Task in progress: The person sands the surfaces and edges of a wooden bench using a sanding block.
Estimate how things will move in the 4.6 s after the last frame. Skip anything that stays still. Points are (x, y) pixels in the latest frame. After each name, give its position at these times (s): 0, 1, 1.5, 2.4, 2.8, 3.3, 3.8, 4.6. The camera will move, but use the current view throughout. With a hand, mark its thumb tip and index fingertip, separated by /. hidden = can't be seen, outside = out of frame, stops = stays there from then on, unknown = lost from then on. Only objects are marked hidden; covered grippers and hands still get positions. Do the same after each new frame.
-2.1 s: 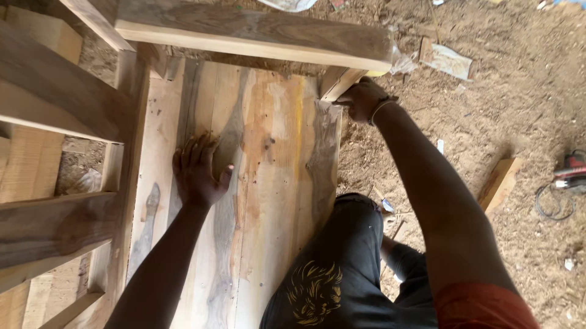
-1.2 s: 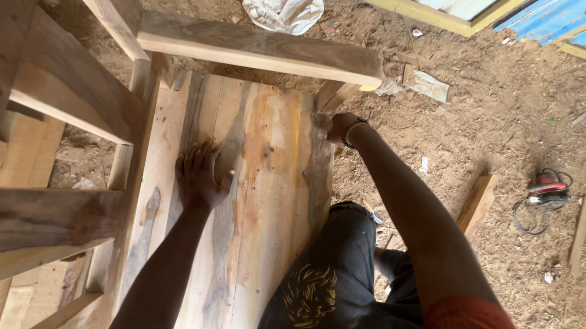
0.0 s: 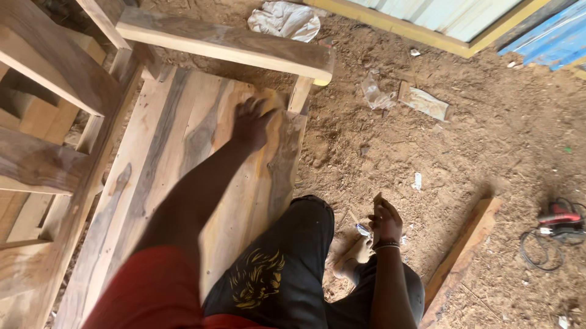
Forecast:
sandpaper-wrapped sanding block: (378, 210) (338, 198) (272, 152) (278, 132) (276, 172) (279, 177) (272, 160) (270, 184)
left hand: (262, 129)/(272, 113) (259, 189)/(264, 177) (251, 196)/(250, 173) (246, 196)/(249, 175) (244, 195)/(247, 178) (247, 196)/(248, 182) (253, 191)/(251, 181) (245, 199)/(247, 186)
right hand: (381, 211)/(381, 202) (336, 197)/(338, 180) (280, 161)/(267, 150) (285, 145)/(289, 148) (279, 175)/(281, 175) (284, 187)/(268, 168) (267, 167)/(271, 164) (268, 181)/(272, 182)

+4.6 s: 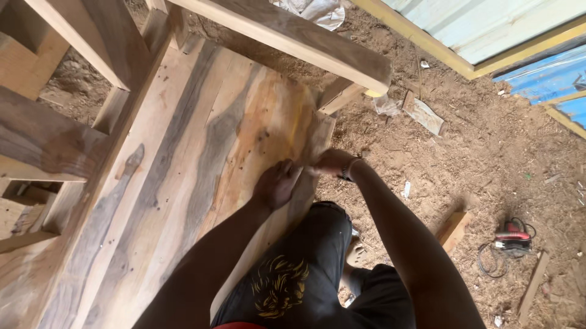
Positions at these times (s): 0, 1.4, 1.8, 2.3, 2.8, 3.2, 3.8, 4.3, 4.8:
sandpaper-wrapped sanding block: (315, 169) (319, 123) (308, 169) (309, 100) (325, 81) stops
left hand: (294, 180)/(299, 168) (301, 184)/(297, 179) (300, 156)/(298, 156) (313, 116)/(310, 100) (318, 81)/(329, 75) (329, 63)/(331, 56) (322, 74)/(324, 73) (331, 68)/(335, 61) (333, 75)/(339, 70)
right hand: (316, 166)/(317, 167) (321, 113)/(318, 101) (315, 166)/(318, 150) (368, 88)/(376, 71) (366, 41)/(382, 9) stops

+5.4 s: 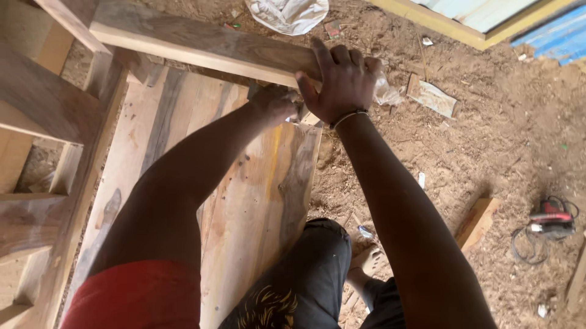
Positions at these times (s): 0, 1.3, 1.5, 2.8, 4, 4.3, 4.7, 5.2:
sandpaper-wrapped sanding block: (289, 115) hidden hidden hidden (289, 124) (287, 127) (284, 130) (281, 134)
left hand: (279, 119)/(292, 115) (285, 116)/(292, 89) (288, 112)/(290, 92) (275, 147)/(285, 125) (279, 131)/(294, 115) (283, 138)/(291, 122) (286, 117)/(292, 99) (284, 140)/(289, 127)
right hand: (303, 75)/(317, 41) (299, 76)/(313, 45) (297, 79)/(312, 47) (296, 80)/(310, 50) (296, 84)/(311, 52) (296, 84)/(309, 53) (293, 84)/(307, 53) (273, 89)/(293, 57)

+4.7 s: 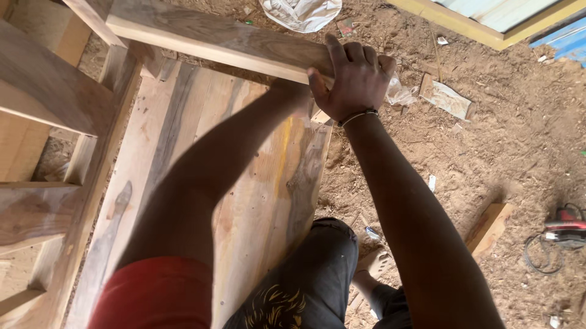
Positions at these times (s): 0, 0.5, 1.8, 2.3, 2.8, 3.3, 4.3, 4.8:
sandpaper-wrapped sanding block: (304, 120) (301, 124) (269, 216) (342, 223) (426, 224) (432, 220) (337, 133) (305, 142)
left hand: (307, 107)/(313, 90) (304, 130)/(309, 118) (263, 200)/(270, 186) (337, 215)/(344, 210) (279, 224)/(275, 205) (218, 167)/(209, 144) (229, 168)/(215, 141) (230, 169)/(214, 145)
right hand: (316, 71)/(332, 39) (296, 76)/(317, 45) (320, 171)/(318, 170) (343, 225)/(345, 208) (422, 223)/(429, 208) (424, 213)/(435, 197) (332, 138)/(336, 137) (307, 142)/(301, 138)

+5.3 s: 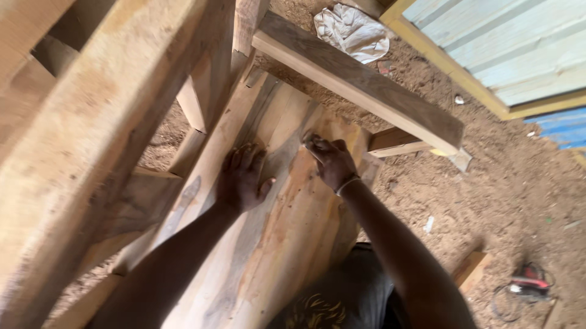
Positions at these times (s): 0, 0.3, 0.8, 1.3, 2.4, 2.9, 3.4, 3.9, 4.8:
sandpaper-wrapped sanding block: (313, 146) (311, 145) (310, 158) (312, 158) (303, 163) (294, 166) (300, 157) (301, 137) (298, 142)
right hand: (318, 158)/(309, 144) (318, 149)/(324, 150) (312, 160)/(309, 161) (310, 154)/(323, 160) (316, 175)/(310, 165) (297, 178)/(301, 176) (301, 169)/(305, 171) (306, 148)/(292, 134) (302, 145)/(304, 147)

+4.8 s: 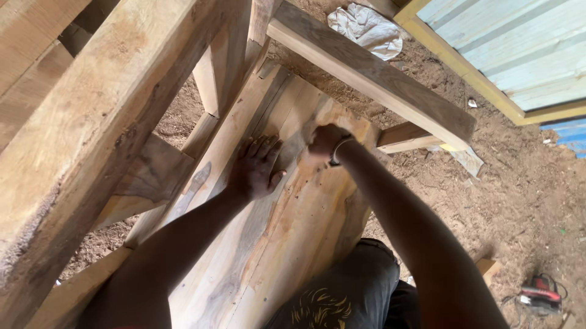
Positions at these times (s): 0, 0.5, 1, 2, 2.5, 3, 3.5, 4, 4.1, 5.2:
sandpaper-wrapped sanding block: (311, 137) (301, 141) (300, 122) (299, 122) (329, 134) (343, 125) (334, 109) (347, 103) (344, 109) (339, 143)
left hand: (282, 172)/(278, 141) (281, 169)/(276, 138) (280, 168)/(276, 138) (275, 162)/(273, 134) stops
right hand: (316, 141)/(318, 143) (306, 137)/(310, 138) (310, 128)/(313, 125) (300, 124)/(310, 130) (327, 141)/(325, 134) (349, 137)/(341, 122) (335, 115)/(330, 112) (345, 108)/(352, 112) (343, 112)/(355, 116) (342, 153)/(332, 139)

